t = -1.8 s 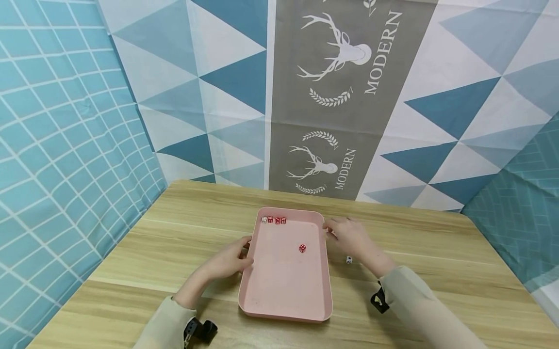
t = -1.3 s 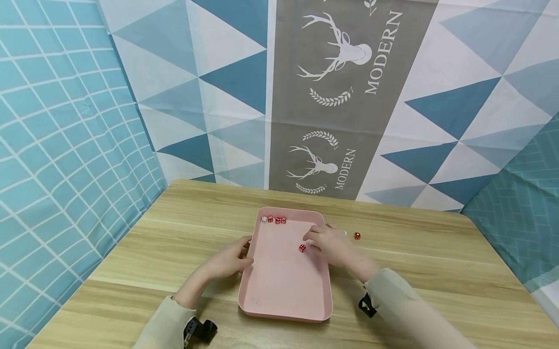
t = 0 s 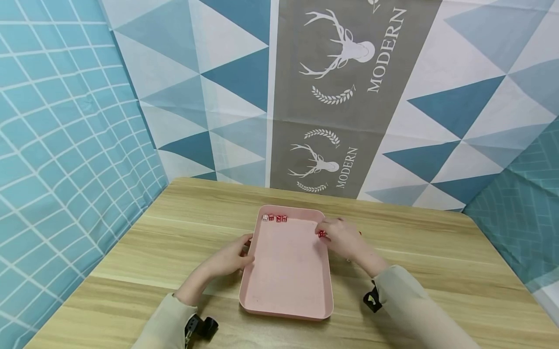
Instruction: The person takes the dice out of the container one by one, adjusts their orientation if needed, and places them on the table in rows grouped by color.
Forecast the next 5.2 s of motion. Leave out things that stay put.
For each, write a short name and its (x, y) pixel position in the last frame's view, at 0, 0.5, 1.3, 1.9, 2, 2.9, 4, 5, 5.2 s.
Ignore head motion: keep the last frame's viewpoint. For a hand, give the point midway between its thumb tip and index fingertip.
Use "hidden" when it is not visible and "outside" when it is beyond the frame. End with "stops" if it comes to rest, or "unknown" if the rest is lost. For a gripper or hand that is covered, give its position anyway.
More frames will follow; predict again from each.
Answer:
red die: (321, 234) (340, 229) (361, 237) (359, 239) (359, 240) hidden hidden (359, 241) (359, 241)
right hand: (314, 238) (333, 232) (355, 241) (355, 241) (355, 241) (329, 225) (296, 215) (260, 221) (257, 222)

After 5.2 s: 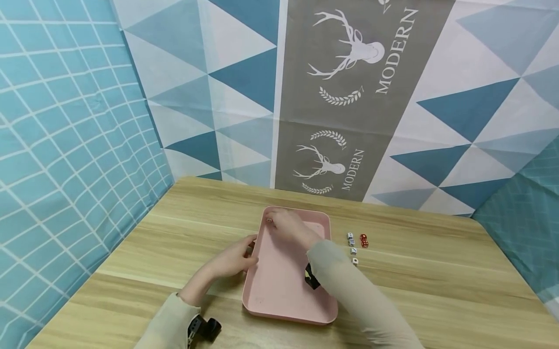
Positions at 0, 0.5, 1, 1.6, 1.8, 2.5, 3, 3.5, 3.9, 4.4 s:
white die: (269, 221) (270, 227) (273, 231) (278, 227) (284, 224) (302, 228) (318, 232) (334, 239) (346, 250) (354, 265)
right hand: (262, 223) (264, 230) (268, 234) (274, 229) (277, 226) (294, 230) (311, 235) (329, 240) (341, 252) (349, 269)

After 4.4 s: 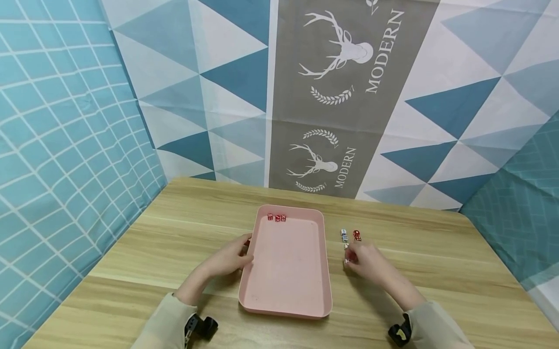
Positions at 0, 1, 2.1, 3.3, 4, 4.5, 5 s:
red die: (283, 218) (283, 218) (283, 218) (287, 224) (292, 217) (315, 220) (326, 224)
right hand: (342, 264) (332, 237) (288, 215) (283, 228) (284, 223) (306, 225) (318, 229)

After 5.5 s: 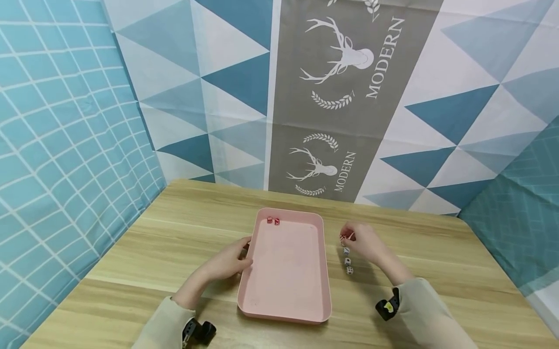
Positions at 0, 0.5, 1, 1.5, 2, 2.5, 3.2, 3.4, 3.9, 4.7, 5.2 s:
red die: (344, 237) (357, 243) (361, 249) (358, 253) (358, 253) (358, 253) (358, 253) (358, 253) (358, 253) (358, 253) hidden
red die: (277, 222) (277, 222) (277, 222) (277, 222) (277, 222) (277, 222) (277, 223) (277, 224) (281, 229) (291, 227) (304, 230)
right hand: (338, 240) (350, 249) (354, 254) (344, 242) (311, 224) (284, 219) (268, 224) (269, 226) (275, 235) (284, 230) (298, 233)

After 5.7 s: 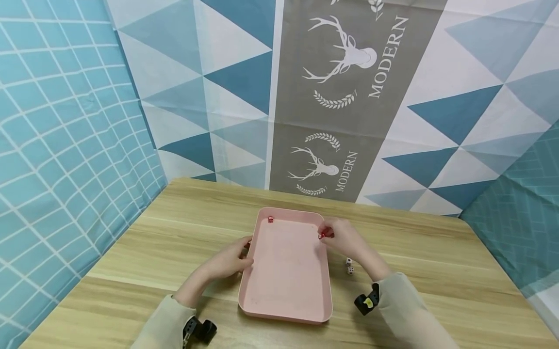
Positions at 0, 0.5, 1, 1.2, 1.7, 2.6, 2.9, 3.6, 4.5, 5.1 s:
red die: (321, 236) (337, 242) (353, 251) (358, 254) (363, 261) stops
right hand: (316, 239) (333, 245) (349, 256) (354, 260) (358, 266) (313, 224) (295, 216) (263, 222) (269, 229) (274, 231)

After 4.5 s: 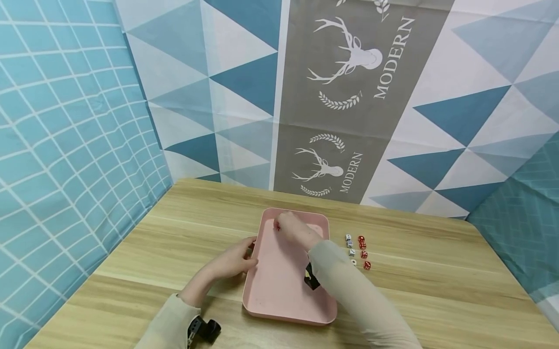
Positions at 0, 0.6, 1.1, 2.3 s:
red die: (277, 226) (282, 226) (299, 222) (349, 242)
right hand: (273, 230) (278, 231) (293, 225) (342, 244)

